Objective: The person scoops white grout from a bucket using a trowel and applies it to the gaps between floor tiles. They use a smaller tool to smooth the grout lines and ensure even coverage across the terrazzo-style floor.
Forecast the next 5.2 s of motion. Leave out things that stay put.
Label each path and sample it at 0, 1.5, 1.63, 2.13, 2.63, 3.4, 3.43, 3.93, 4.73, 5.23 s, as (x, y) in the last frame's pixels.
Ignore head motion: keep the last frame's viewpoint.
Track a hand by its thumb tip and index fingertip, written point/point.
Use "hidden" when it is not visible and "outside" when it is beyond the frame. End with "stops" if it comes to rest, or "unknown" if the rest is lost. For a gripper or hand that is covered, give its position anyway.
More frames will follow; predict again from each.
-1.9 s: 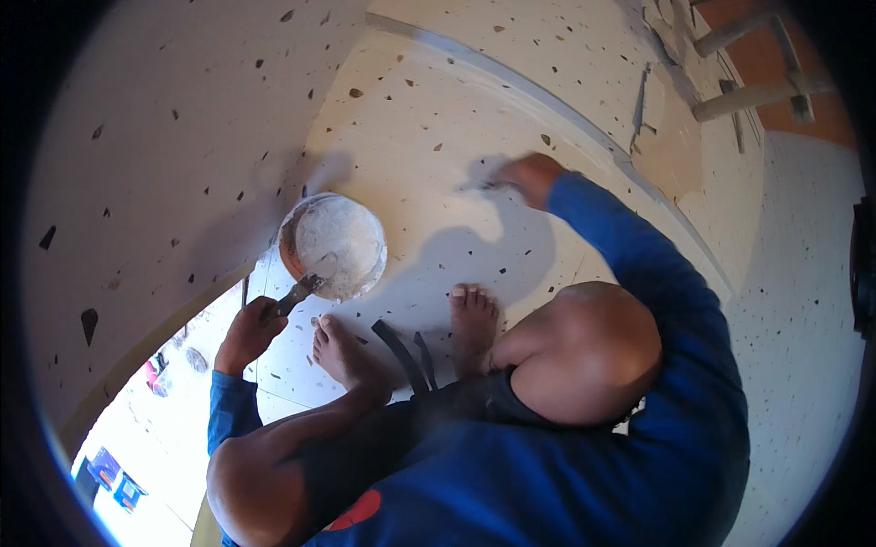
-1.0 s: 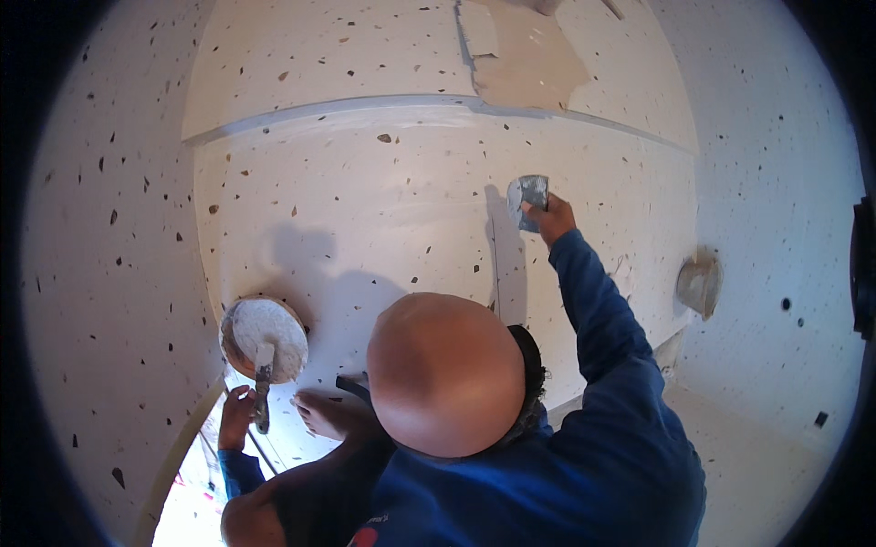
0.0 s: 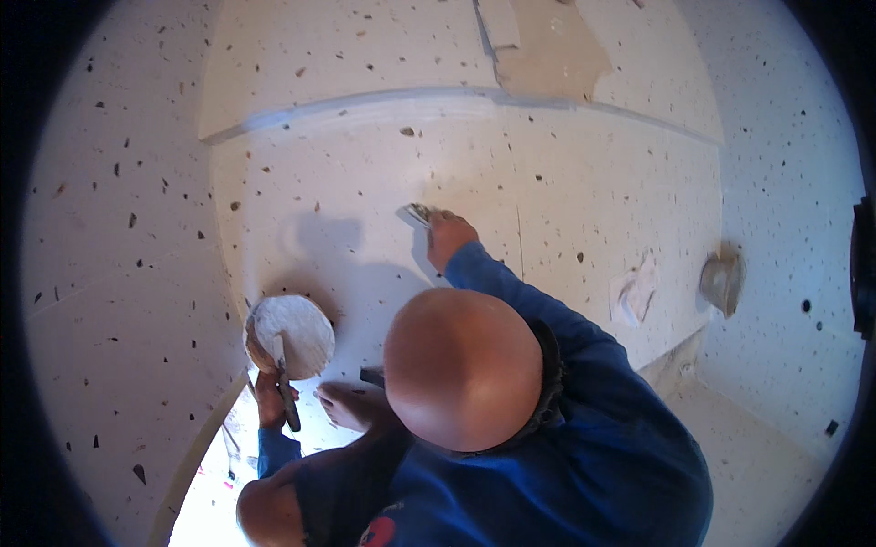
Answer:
small round grout bucket: (289, 336) (299, 325) (298, 328) (305, 327) (306, 350) (308, 362) (307, 362) (310, 362) stops
green-handled putty knife: (283, 383) (298, 381) (299, 386) (303, 388) (298, 408) (305, 413) (304, 413) (304, 410) (307, 407) (314, 405)
gray rubber grout spreader: (420, 215) (298, 333) (300, 342) (323, 342) (283, 225) (276, 262) (278, 263) (236, 250) (361, 221) (238, 253)
left hand: (271, 368)/(281, 371) (288, 355)/(294, 362) (287, 358)/(292, 365) (291, 356)/(294, 361) (290, 385)/(289, 392) (296, 398)/(299, 407) (296, 398)/(299, 407) (296, 396)/(298, 406) (301, 394)/(298, 392) (307, 392)/(302, 389)
right hand: (440, 229)/(440, 220) (312, 319)/(309, 313) (314, 324)/(312, 318) (340, 340)/(335, 324) (277, 231)/(278, 229) (291, 257)/(288, 255) (287, 255)/(285, 253) (252, 240)/(253, 240) (373, 202)/(364, 212) (250, 236)/(248, 239)

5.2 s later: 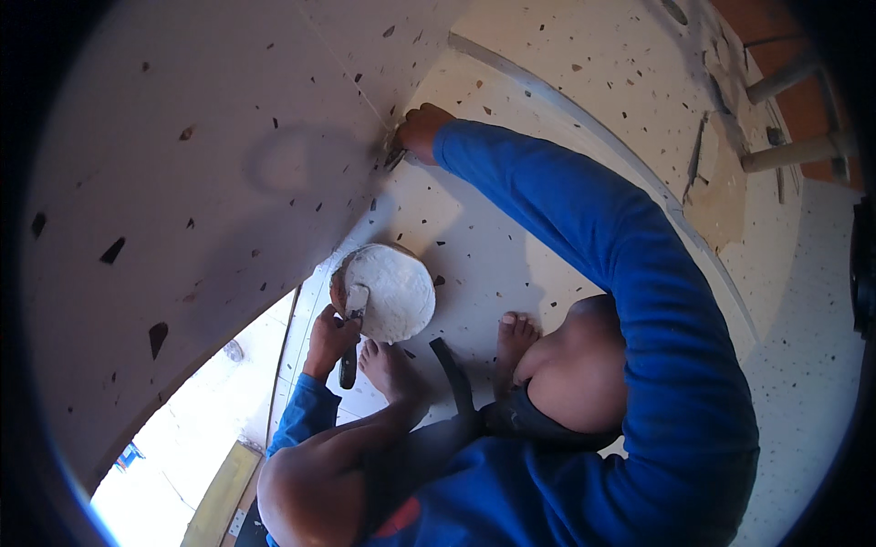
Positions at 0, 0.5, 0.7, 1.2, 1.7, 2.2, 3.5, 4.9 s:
gray rubber grout spreader: (394, 152) (575, 256) (607, 262) (552, 261) (590, 255) (616, 244) (632, 266) (553, 213)
left hand: (356, 320)/(348, 314) (350, 310)/(348, 309) (347, 305)/(344, 309) (346, 309)/(345, 305) (348, 313)/(348, 307) (350, 313)/(350, 309) (350, 314)/(350, 305) (349, 320)/(350, 301)
right hand: (422, 147)/(413, 148) (589, 258)/(575, 254) (614, 271)/(606, 262) (567, 278)/(559, 258) (585, 271)/(598, 239) (610, 255)/(625, 236) (629, 266)/(649, 251) (552, 219)/(568, 192)

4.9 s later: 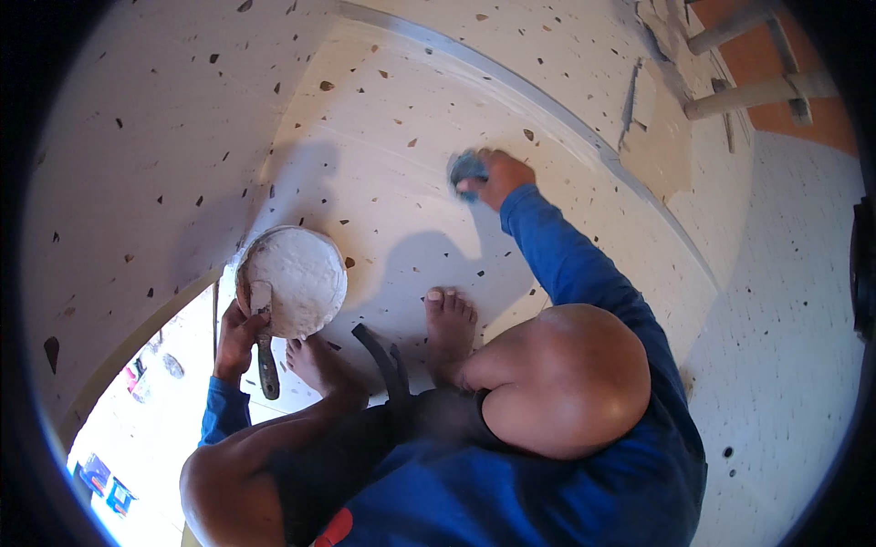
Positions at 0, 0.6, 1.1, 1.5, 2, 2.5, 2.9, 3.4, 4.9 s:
small round grout bucket: (292, 282) (284, 297) (279, 306) (282, 306) (282, 309) (295, 315) (290, 316) (289, 306) (320, 214)
green-handled putty knife: (266, 342) (260, 358) (257, 363) (260, 365) (261, 367) (266, 367) (265, 372) (261, 363) (246, 297)
gray rubber grout spreader: (467, 174) (416, 146) (390, 99) (348, 86) (313, 117) (379, 102) (320, 125) (441, 189) (620, 273)
left hand: (264, 318)/(264, 298) (258, 336)/(260, 315) (257, 341)/(258, 321) (258, 344)/(258, 323) (259, 346)/(259, 326) (267, 346)/(267, 328) (265, 348)/(263, 332) (260, 343)/(260, 317) (257, 250)/(271, 223)
right hand: (466, 180)/(482, 150) (420, 148)/(439, 117) (387, 117)/(407, 93) (349, 101)/(365, 83) (316, 124)/(338, 106) (375, 111)/(373, 74) (347, 115)/(321, 111) (465, 183)/(438, 188) (609, 292)/(618, 266)

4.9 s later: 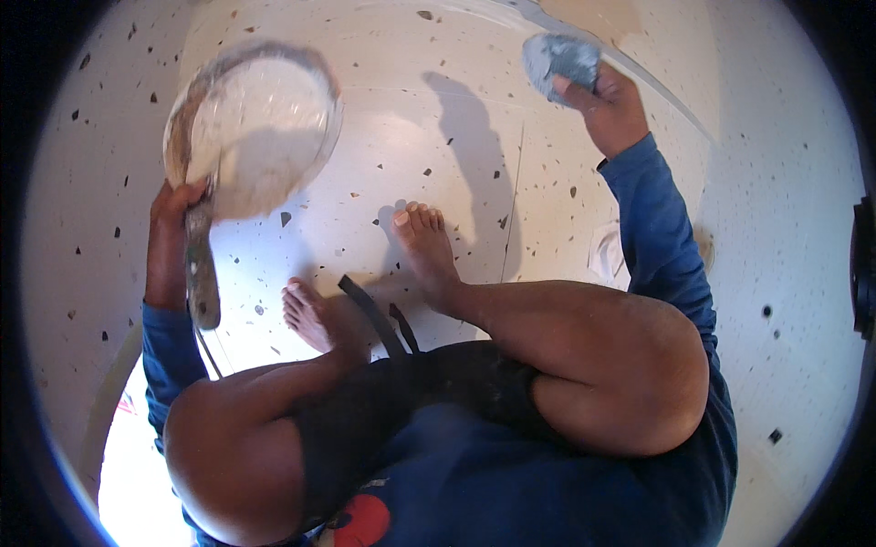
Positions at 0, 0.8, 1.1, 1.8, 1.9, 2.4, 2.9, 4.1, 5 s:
small round grout bucket: (253, 130) (383, 38) outside (309, 135) (326, 167) (449, 496) (522, 452) (539, 384) (530, 360)
green-handled putty knife: (201, 246) (276, 75) outside (251, 288) (306, 346) outside (594, 484) (555, 399) (560, 397)
gray rubber grout spreader: (561, 66) (686, 244) (660, 191) (498, 58) (466, 52) (436, 32) (413, 37) (560, 388) (570, 285)
left hand: (199, 179)/(211, 166) (324, 24)/(329, 32) outside (252, 195)/(244, 185) (300, 215)/(284, 205) (478, 530)/(421, 534) (563, 512)/(534, 506) (530, 415)/(519, 409) (536, 402)/(512, 395)
right hand: (560, 84)/(557, 65) (684, 255)/(690, 241) (659, 189)/(658, 169) (505, 55)/(480, 54) (480, 48)/(457, 44) (456, 31)/(429, 30) (427, 32)/(408, 33) (572, 380)/(558, 383) (586, 285)/(552, 287)

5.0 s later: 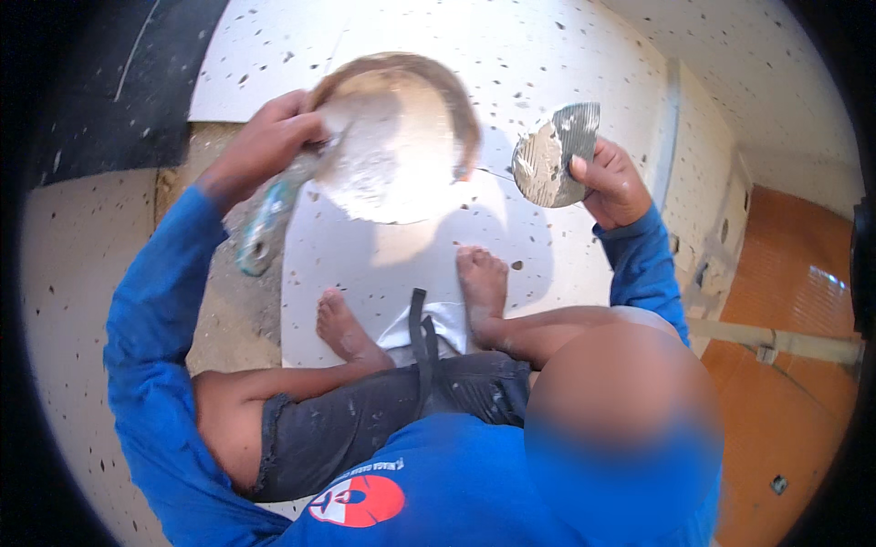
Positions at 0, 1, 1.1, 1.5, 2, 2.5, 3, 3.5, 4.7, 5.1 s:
small round grout bucket: (393, 137) (315, 155) (314, 163) (322, 160) (293, 152) (302, 158) (307, 161) (304, 156) (307, 144) (317, 147)
green-handled putty knife: (281, 205) (231, 216) (231, 223) (244, 220) (219, 207) (226, 210) (231, 210) (225, 210) (227, 213) (234, 220)
gray rubber grout spreader: (554, 156) (540, 208) (547, 196) (574, 202) (540, 201) (564, 211) (518, 206) (488, 193) (508, 191) (504, 176)
left hand: (316, 134)/(326, 116) (253, 161)/(267, 139) (250, 167)/(253, 163) (260, 165)/(266, 158) (236, 161)/(249, 148) (242, 163)/(254, 147) (249, 161)/(261, 144) (242, 158)/(256, 140) (240, 154)/(252, 135) (251, 156)/(262, 140)
right hand: (571, 162)/(545, 140) (551, 228)/(544, 212) (559, 219)/(552, 203) (571, 218)/(568, 201) (544, 221)/(539, 206) (575, 231)/(570, 215) (528, 221)/(521, 204) (508, 210)/(502, 197) (505, 197)/(500, 190) (516, 197)/(515, 172)

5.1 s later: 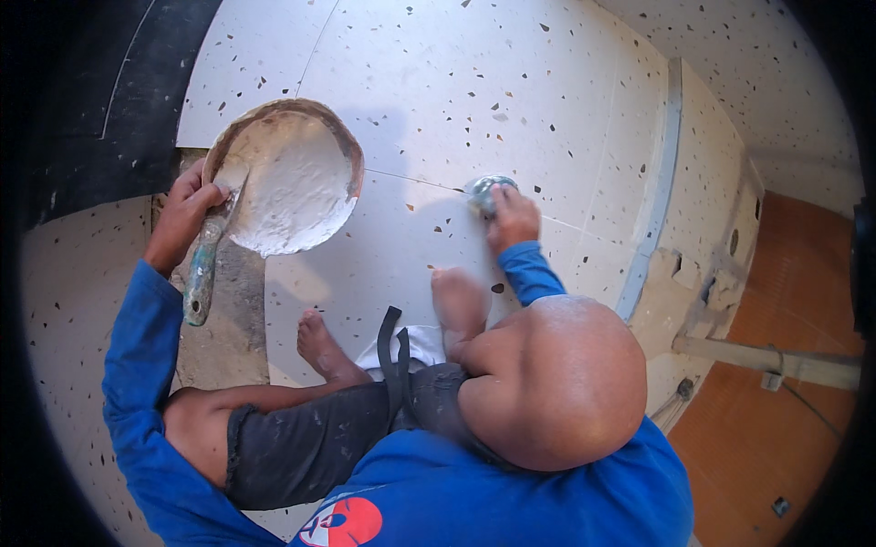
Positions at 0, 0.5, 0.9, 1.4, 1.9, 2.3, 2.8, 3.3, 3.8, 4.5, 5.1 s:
small round grout bucket: (283, 176) (287, 175) (285, 176) (282, 180) (280, 177) (283, 170) (285, 170) (266, 195) (248, 194) (298, 173) (306, 173)
green-handled putty knife: (209, 249) (213, 244) (213, 242) (212, 245) (208, 249) (209, 246) (209, 242) (197, 252) (186, 250) (227, 261) (241, 259)
gray rubber grout spreader: (487, 194) (483, 213) (455, 215) (477, 194) (460, 190) (443, 192) (567, 227) (518, 203) (586, 212) (338, 170) (286, 228)
left hand: (221, 189)/(233, 172) (221, 188)/(232, 172) (219, 188)/(229, 173) (219, 190)/(230, 172) (217, 189)/(227, 174) (217, 186)/(226, 171) (217, 184)/(229, 164) (206, 206)/(221, 177) (192, 209)/(203, 187) (233, 185)/(242, 172) (240, 177)/(240, 180)
right hand: (500, 216)/(498, 190) (496, 237)/(487, 212) (483, 227)/(468, 210) (483, 206)/(478, 193) (476, 215)/(465, 190) (466, 200)/(445, 189) (584, 241)/(568, 226) (513, 215)/(515, 208) (575, 222)/(578, 218) (367, 191)/(355, 170) (311, 241)/(299, 226)

